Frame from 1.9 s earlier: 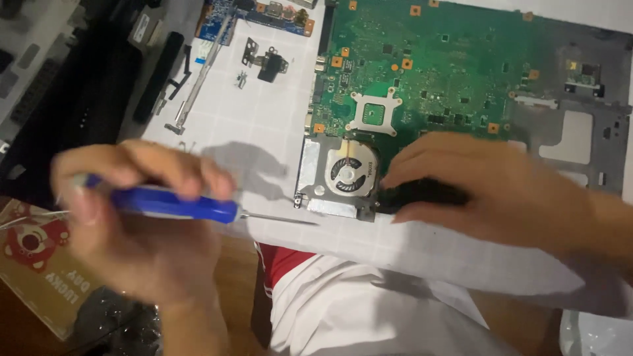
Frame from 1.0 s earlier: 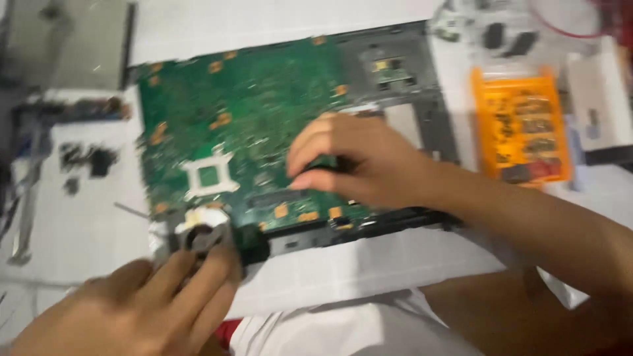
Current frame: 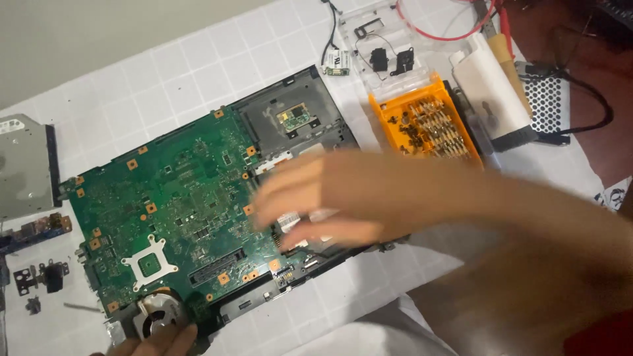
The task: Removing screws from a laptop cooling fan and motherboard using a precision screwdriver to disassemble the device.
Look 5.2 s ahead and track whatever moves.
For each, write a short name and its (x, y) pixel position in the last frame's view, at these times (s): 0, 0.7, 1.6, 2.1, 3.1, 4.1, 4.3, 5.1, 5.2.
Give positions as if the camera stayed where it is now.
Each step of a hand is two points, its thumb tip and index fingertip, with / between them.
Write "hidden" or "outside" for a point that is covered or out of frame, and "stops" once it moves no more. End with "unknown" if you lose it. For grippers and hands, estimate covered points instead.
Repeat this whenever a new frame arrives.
blue-handled screwdriver: hidden (203, 269) (310, 184) stops
right hand: (292, 233)/(267, 218) (489, 115)/(486, 97) (483, 119)/(465, 105) (428, 144)/(413, 123) (420, 42)/(420, 45) (422, 122)/(414, 113) (423, 119)/(418, 122) (409, 104)/(402, 103) (382, 116)/(377, 115)

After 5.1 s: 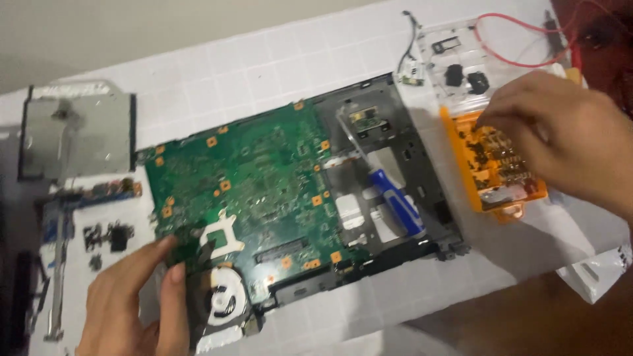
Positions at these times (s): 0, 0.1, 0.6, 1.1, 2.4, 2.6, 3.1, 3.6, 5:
tiny metal screw: hidden hidden (225, 307) (230, 333) (229, 338) stops
left hand: (174, 263)/(167, 242) (167, 265)/(162, 248) (187, 347)/(187, 331) outside/(208, 346) (223, 350)/(213, 349) (222, 351)/(214, 349) (221, 349)/(217, 348) (219, 351)/(216, 351) (225, 349)/(214, 348)
right hand: (495, 121)/(484, 120) (472, 129)/(463, 128) (231, 298)/(244, 317) (243, 313)/(252, 331) (239, 328)/(241, 343) (238, 328)/(235, 342) (237, 329)/(231, 341) (238, 329)/(236, 343) (235, 328)/(238, 340)

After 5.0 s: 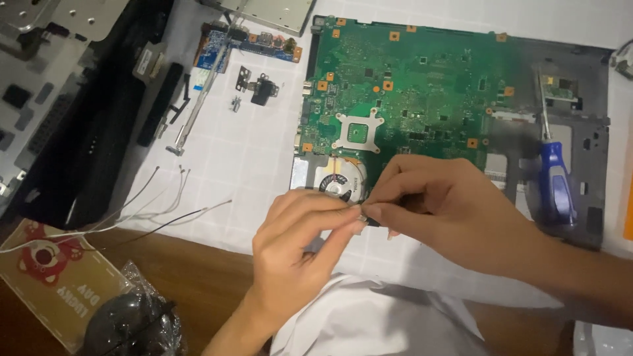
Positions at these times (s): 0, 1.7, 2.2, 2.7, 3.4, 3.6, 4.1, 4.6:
blue-handled screwdriver: (552, 155) (552, 155) (552, 155) (552, 155) (461, 168) (429, 209) (417, 228) (429, 225)
left hand: (360, 222)/(356, 215) (370, 231)/(378, 195) (348, 215)/(332, 218) (331, 226)/(333, 229) (359, 163)/(382, 130) (334, 211)/(349, 185) (345, 228)/(357, 218) (357, 218)/(353, 218)
right hand: (369, 211)/(364, 224) outside unknown

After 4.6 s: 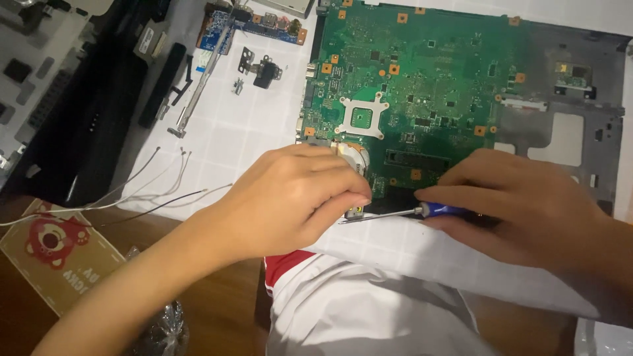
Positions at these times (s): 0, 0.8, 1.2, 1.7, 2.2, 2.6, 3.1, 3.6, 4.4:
blue-handled screwdriver: (436, 209) (440, 215) (440, 214) (440, 213) (439, 215) (440, 218) (442, 220) (443, 221) (478, 204)
tiny metal screw: hidden hidden hidden (355, 178) hidden hidden hidden hidden (317, 161)
left hand: (363, 197)/(358, 198) (366, 190)/(366, 191) (370, 196)/(369, 192) (339, 181)/(346, 175) (341, 184)/(352, 179) (343, 179)/(352, 178) (348, 173)/(352, 178) (336, 167)/(339, 162) (309, 158)/(308, 162)
right hand: (433, 219)/(422, 200) (437, 223)/(425, 202) (437, 224)/(424, 199) (435, 221)/(419, 190) (438, 229)/(417, 189) (436, 229)/(421, 192) (440, 236)/(420, 195) (441, 238)/(422, 197) (476, 214)/(478, 191)

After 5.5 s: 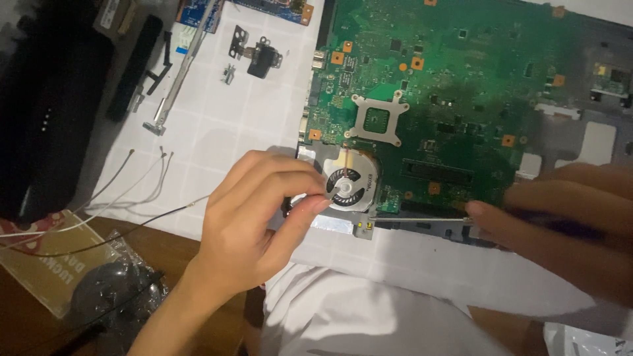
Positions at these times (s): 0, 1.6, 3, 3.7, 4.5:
blue-handled screwdriver: (494, 222) hidden (521, 176) (514, 183) (492, 173)
tiny metal screw: (329, 197) (346, 222) hidden (382, 236) (380, 233)
left hand: (320, 195)/(320, 193) (334, 227)/(335, 219) (363, 235)/(365, 226) (374, 235)/(371, 230) (375, 230)/(371, 230)

